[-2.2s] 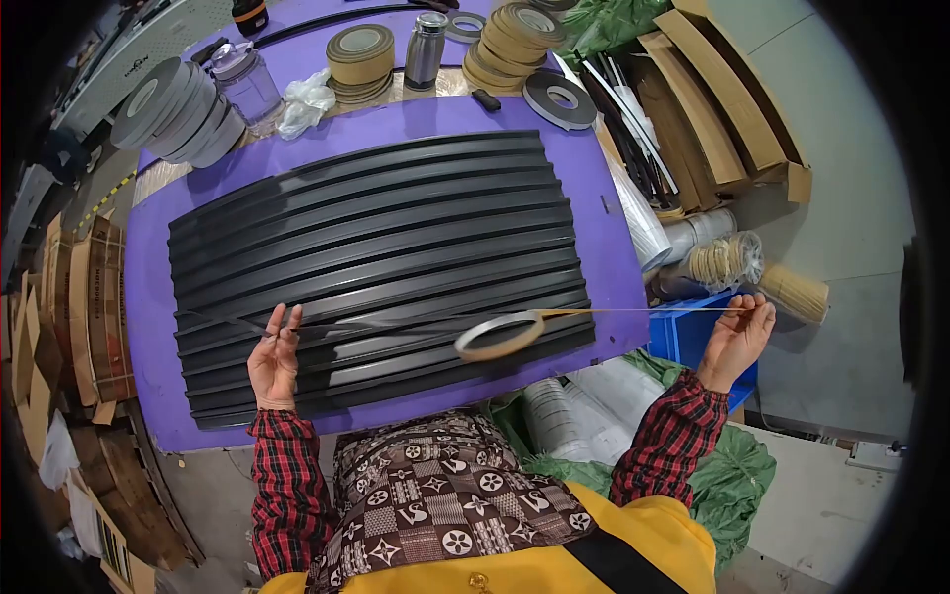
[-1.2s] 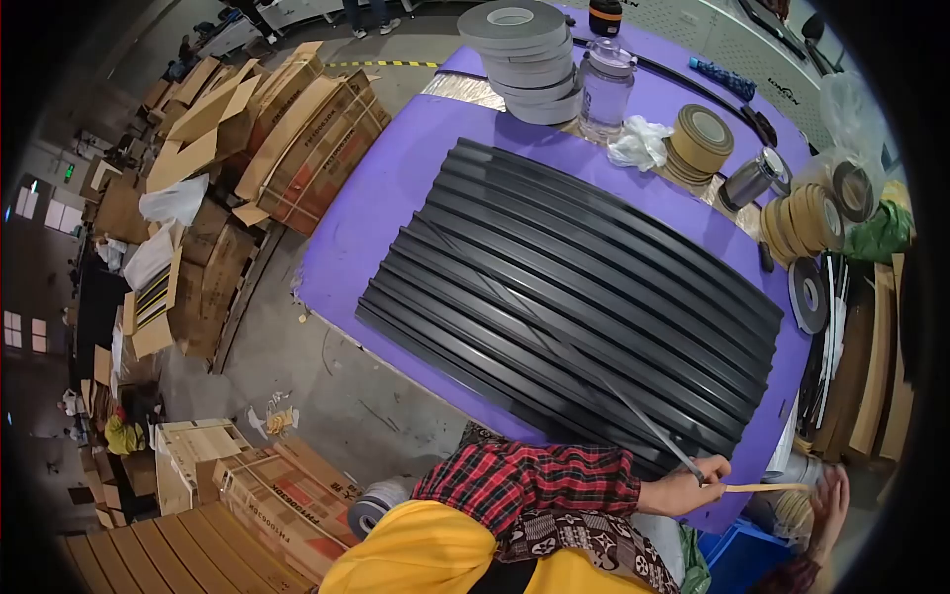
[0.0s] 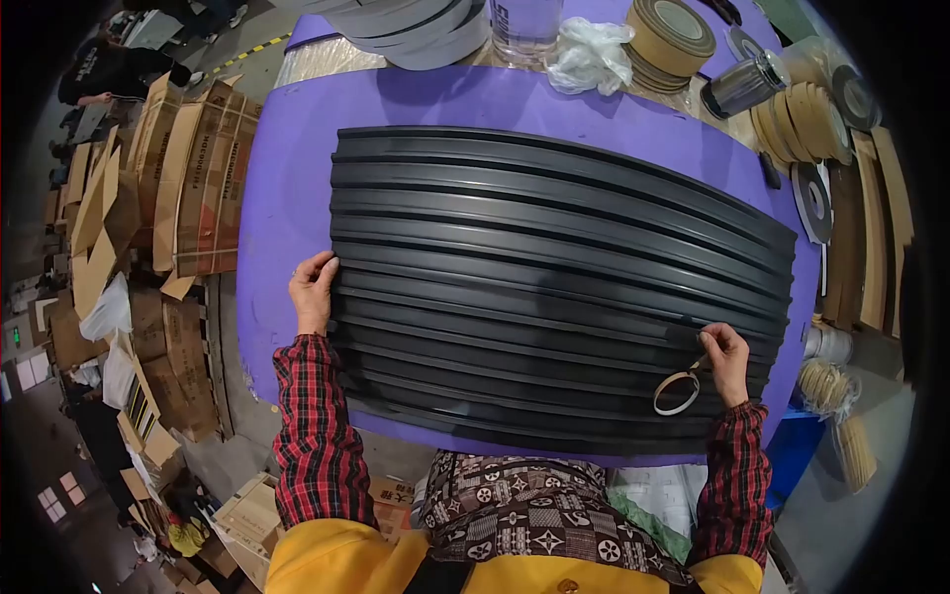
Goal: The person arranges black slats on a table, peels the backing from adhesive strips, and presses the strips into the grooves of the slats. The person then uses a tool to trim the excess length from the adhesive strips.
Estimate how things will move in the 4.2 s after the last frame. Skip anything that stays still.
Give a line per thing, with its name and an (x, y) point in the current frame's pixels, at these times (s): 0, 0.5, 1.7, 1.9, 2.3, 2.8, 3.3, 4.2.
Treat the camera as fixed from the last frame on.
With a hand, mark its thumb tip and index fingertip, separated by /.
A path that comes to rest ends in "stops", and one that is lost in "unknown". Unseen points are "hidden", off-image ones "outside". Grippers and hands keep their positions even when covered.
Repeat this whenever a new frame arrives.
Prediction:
nearly empty tape roll core: (677, 394) (683, 392) (692, 388) (721, 371) (745, 383) (744, 370) (743, 367) (753, 525)
black adhesive strip with tan backing: (520, 285) (554, 280) (699, 320) (709, 325) (718, 322) (716, 322) (733, 329) hidden
left hand: (333, 261)/(328, 255) (324, 261)/(322, 255) (683, 317)/(682, 312) (684, 319)/(683, 315) (684, 319)/(683, 314) (684, 319)/(684, 314) (725, 331)/(730, 321) (742, 326)/(740, 313)
right hand: (703, 335)/(703, 335) (704, 327)/(708, 329) (728, 345)/(731, 331) (744, 345)/(743, 333) (748, 351)/(746, 350) (746, 340)/(748, 341) (748, 338)/(747, 338) (772, 507)/(778, 505)

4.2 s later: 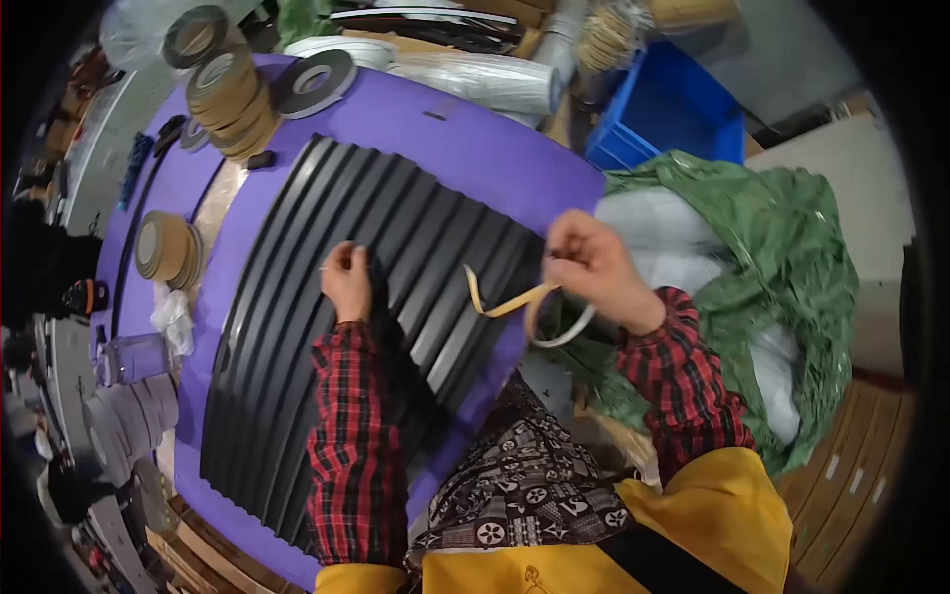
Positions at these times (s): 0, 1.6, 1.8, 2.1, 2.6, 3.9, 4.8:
black foam tape roll with tan backing: (151, 245) hidden hidden (333, 307) (446, 507) (472, 501) (472, 479)

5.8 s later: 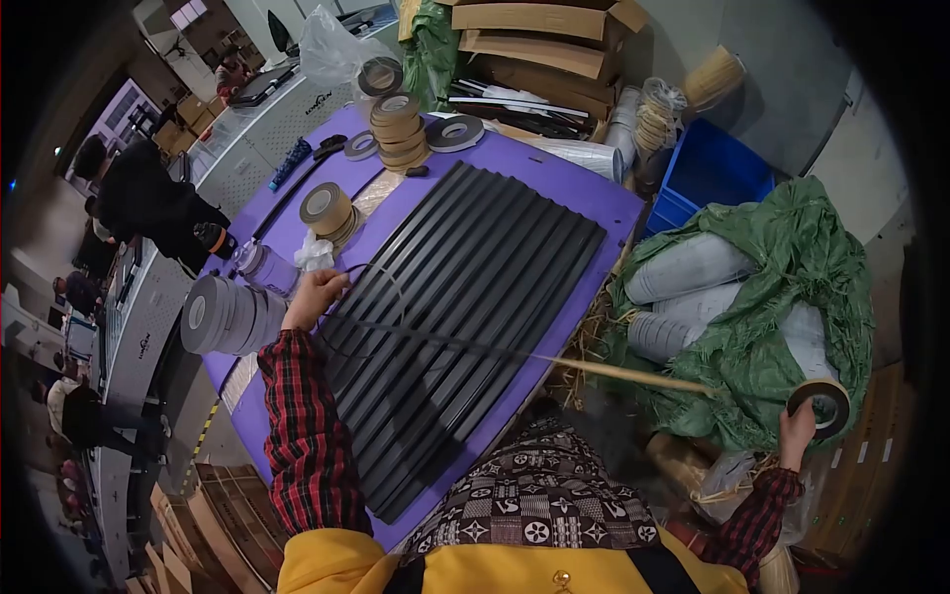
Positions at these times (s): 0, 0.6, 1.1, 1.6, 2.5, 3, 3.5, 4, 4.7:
black foam tape roll with tan backing: (818, 408) (819, 443) (752, 475) hidden hidden hidden hidden hidden hidden
black adhesive strip with tan backing: (542, 358) (535, 368) (453, 366) (540, 379) (553, 369) (534, 387) (524, 379) (543, 331) (565, 199)
left hand: (348, 278)/(349, 290) (340, 305)/(347, 289) (240, 247)/(250, 245) (499, 281)/(525, 288) (538, 359)/(541, 339) (524, 374)/(526, 391) (511, 370)/(522, 384) (469, 353)/(477, 351) (399, 279)/(421, 269)
right hand: (788, 410)/(802, 395) (795, 445)/(815, 427) (726, 481)/(743, 465) (662, 431)/(668, 423) (561, 372)/(560, 372) (534, 387)/(534, 375) (528, 391)/(522, 378) (618, 317)/(617, 308) (738, 75)/(740, 82)

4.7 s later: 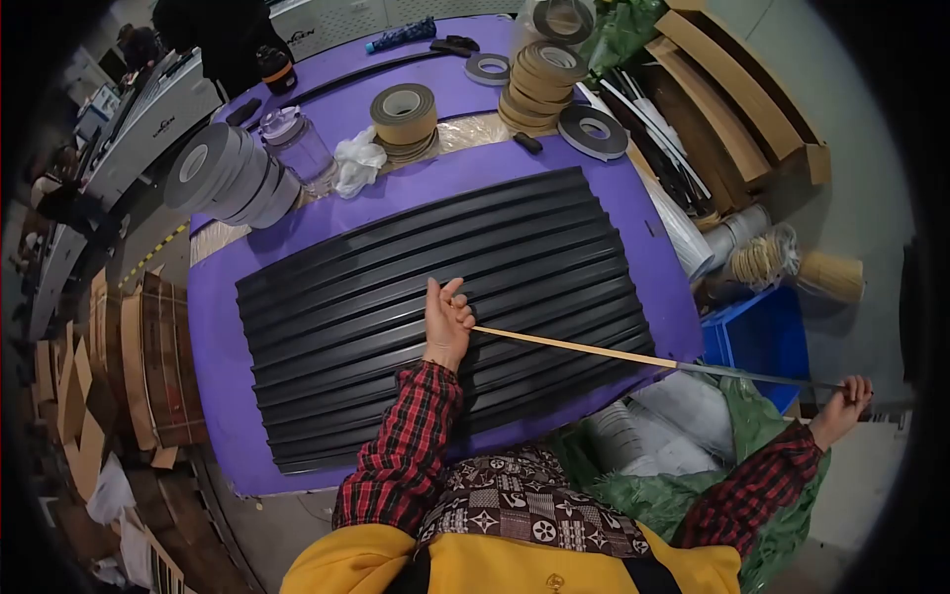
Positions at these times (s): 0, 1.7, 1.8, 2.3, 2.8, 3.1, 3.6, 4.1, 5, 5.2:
black adhesive strip with tan backing: (661, 362) (561, 261) (562, 259) (580, 254) (593, 250) (593, 251) (624, 245) (624, 249) (834, 393) (824, 476)
right hand: (870, 388)/(866, 395) (566, 260)/(571, 261) (567, 259)/(571, 262) (603, 255)/(600, 249) (623, 247)/(625, 246) (622, 246)/(625, 245) (627, 247)/(627, 242) (625, 252)/(624, 250) unknown

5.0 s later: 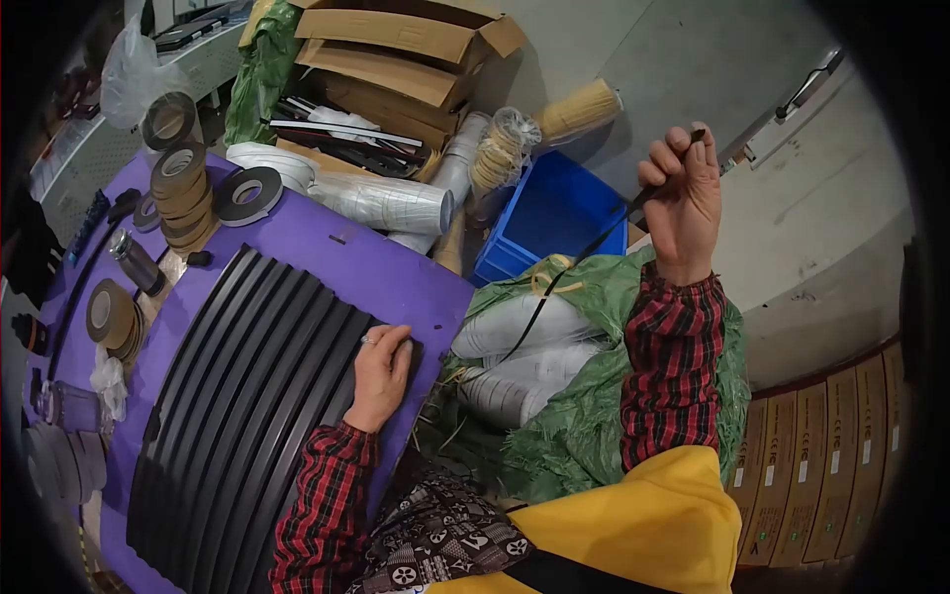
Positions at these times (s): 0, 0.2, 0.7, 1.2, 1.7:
black adhesive strip with tan backing: (588, 249) (593, 442) (395, 455) (360, 530) (365, 484)
left hand: (406, 346)/(407, 330) (496, 408)/(492, 363) (413, 569)/(413, 575) (348, 525)/(366, 535) (398, 541)/(414, 543)
right hand: (700, 150)/(693, 130) (773, 309)/(772, 234) (357, 280)/(382, 255) (381, 451)/(379, 472) (369, 443)/(360, 451)

